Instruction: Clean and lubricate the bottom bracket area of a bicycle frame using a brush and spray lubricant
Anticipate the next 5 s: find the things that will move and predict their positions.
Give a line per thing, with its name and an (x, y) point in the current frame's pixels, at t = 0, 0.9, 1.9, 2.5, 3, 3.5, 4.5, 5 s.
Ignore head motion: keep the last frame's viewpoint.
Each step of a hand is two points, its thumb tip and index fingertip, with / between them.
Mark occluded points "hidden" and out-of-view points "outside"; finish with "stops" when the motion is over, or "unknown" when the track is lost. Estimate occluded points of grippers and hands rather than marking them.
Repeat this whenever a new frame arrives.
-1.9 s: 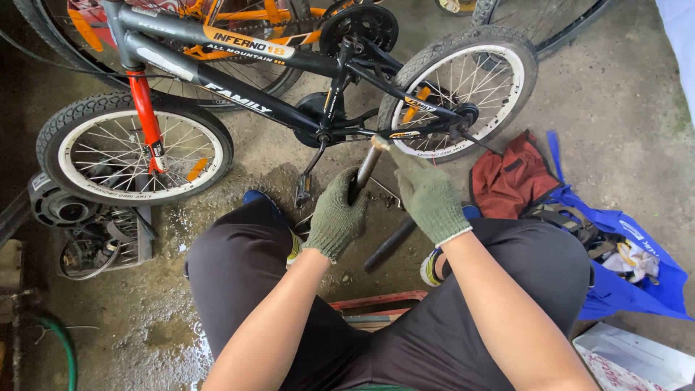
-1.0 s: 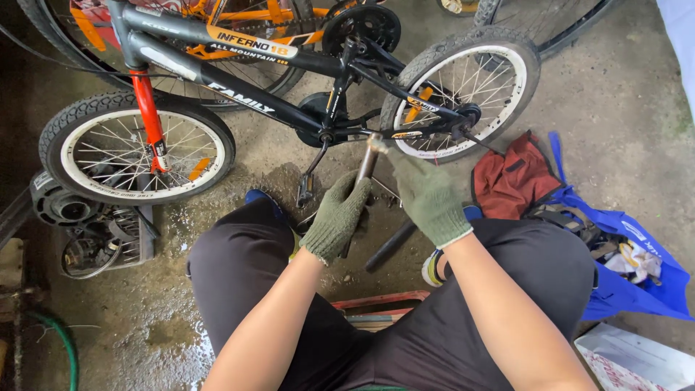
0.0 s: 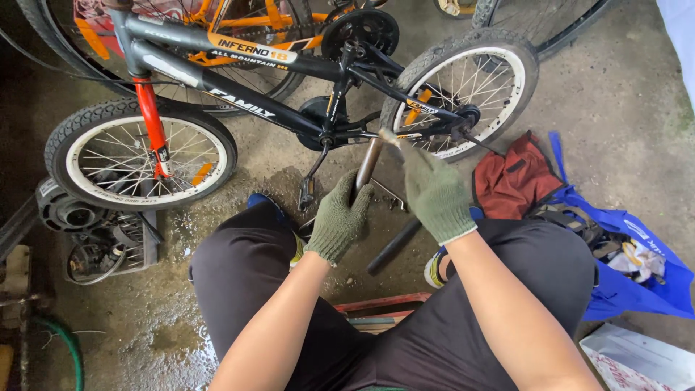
old toothbrush: (408, 153) (408, 156) (397, 168) (421, 148) (407, 162) (407, 158) (401, 163) (400, 165)
left hand: (371, 187)/(362, 177) (371, 190)/(361, 178) (368, 187)/(357, 174) (375, 191)/(375, 183) stops
right hand: (405, 168)/(401, 150) (408, 175)/(401, 151) (398, 181)/(385, 158) (416, 162)/(409, 139) (409, 173)/(401, 150) (404, 163)/(399, 148) (400, 171)/(398, 150) (399, 177)/(395, 163)

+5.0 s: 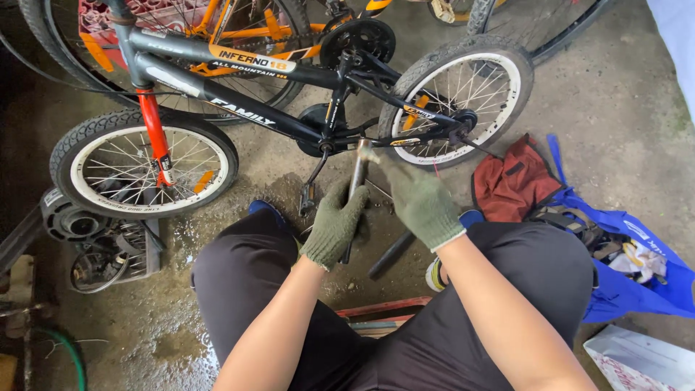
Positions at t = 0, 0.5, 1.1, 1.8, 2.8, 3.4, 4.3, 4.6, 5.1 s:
old toothbrush: (391, 169) (380, 187) (381, 185) (387, 171) (385, 178) (379, 185) (381, 184) (378, 188) (374, 189)
left hand: (368, 190)/(362, 187) (359, 191)/(359, 191) (362, 189)/(366, 202) (360, 192)/(364, 194) (364, 194)/(368, 210) (361, 193)/(360, 192) (360, 196)/(358, 192) (362, 195)/(355, 190) (359, 202)/(348, 186)
right hand: (390, 181)/(386, 167) (385, 193)/(376, 178) (385, 191)/(375, 176) (381, 186)/(375, 171) (383, 189)/(377, 169) (382, 191)/(370, 173) (384, 192)/(371, 179) (384, 205)/(374, 189) (382, 200)/(372, 187)

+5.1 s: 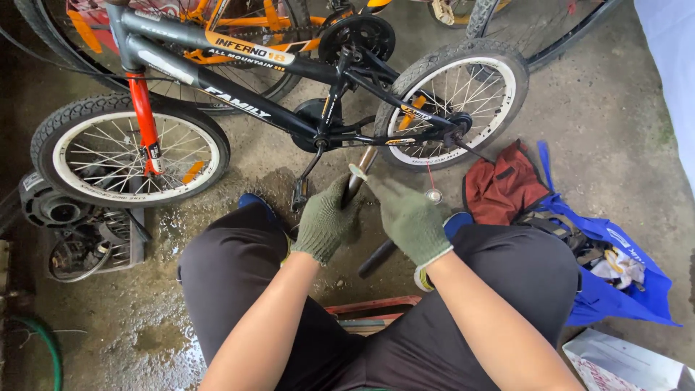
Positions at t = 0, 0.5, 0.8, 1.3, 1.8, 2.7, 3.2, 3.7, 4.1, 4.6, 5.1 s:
metal seat post tube: (347, 195) (348, 192) (347, 192) (346, 191) (343, 194) (345, 195) (348, 193) (347, 194) (348, 193) (346, 195) (335, 182)
old toothbrush: (378, 186) (383, 187) (381, 189) (382, 187) (388, 181) (383, 189) (382, 189) (380, 192) (392, 175) (389, 177) (404, 169)
left hand: (361, 198)/(350, 181) (355, 196)/(345, 190) (350, 196)/(346, 183) (348, 195)/(344, 191) (344, 198)/(344, 185) (347, 199)/(345, 194) (348, 201)/(347, 187) (346, 199)/(345, 191) (350, 197)/(345, 190) (349, 198)/(344, 193) (346, 186)/(334, 182)
right hand: (385, 197)/(376, 183) (385, 200)/(378, 179) (387, 203)/(380, 189) (385, 195)/(374, 174) (385, 195)/(378, 177) (385, 201)/(374, 181) (382, 199)/(373, 186) (382, 202)/(373, 187) (390, 190)/(380, 167) (388, 193)/(376, 168) (402, 189)/(395, 170)

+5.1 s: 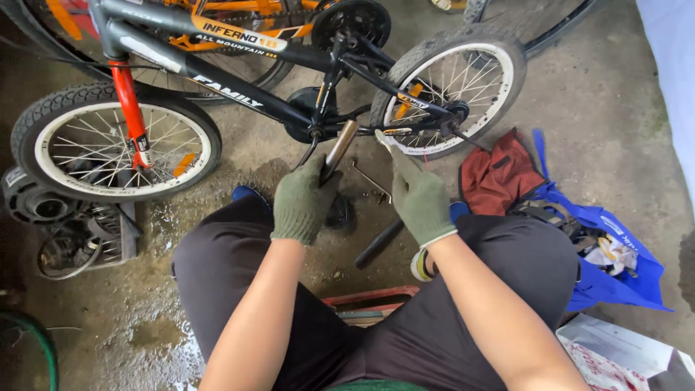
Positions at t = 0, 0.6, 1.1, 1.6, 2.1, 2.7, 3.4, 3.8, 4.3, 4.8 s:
metal seat post tube: (327, 171) (335, 177) (335, 181) (333, 181) (334, 179) (334, 182) (343, 181) (346, 179) (350, 185) (346, 180)
old toothbrush: (397, 156) (371, 171) (381, 156) (379, 159) (378, 163) (382, 157) (398, 146) (398, 155) (386, 153) (374, 167)
left hand: (338, 175)/(326, 171) (346, 183)/(331, 180) (347, 182)/(333, 182) (348, 182)/(334, 184) (349, 181)/(335, 182) (345, 181)/(334, 182) (358, 176)/(354, 179) (356, 177)/(351, 176) (353, 177)/(357, 187) (347, 175)/(353, 181)
right hand: (395, 177)/(388, 158) (376, 176)/(368, 154) (379, 174)/(370, 154) (380, 178)/(370, 158) (381, 179)/(366, 162) (378, 172)/(368, 154) (393, 154)/(397, 133) (402, 153)/(397, 136) (382, 165)/(379, 152) (377, 171)/(371, 156)

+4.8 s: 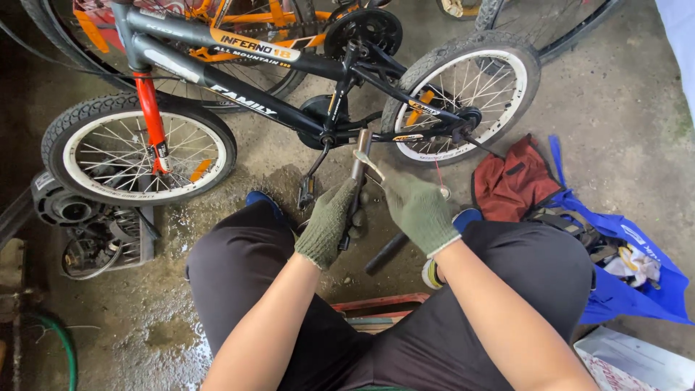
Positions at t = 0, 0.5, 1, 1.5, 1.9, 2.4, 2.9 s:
metal seat post tube: (354, 190) (355, 198) (350, 202) (363, 205) (358, 202) (359, 207) (363, 211)
old toothbrush: (382, 177) (386, 177) (389, 172) (385, 191) (393, 187) (394, 184) (395, 174)
left hand: (355, 186)/(361, 190) (353, 186)/(365, 190) (344, 183)/(361, 193) (357, 189)/(373, 202) (353, 186)/(370, 197) (350, 192)/(371, 199) (354, 195)/(371, 205)
right hand: (385, 182)/(379, 167) (382, 185)/(386, 180) (386, 182)/(385, 176) (392, 198)/(389, 187) (397, 190)/(397, 177) stops

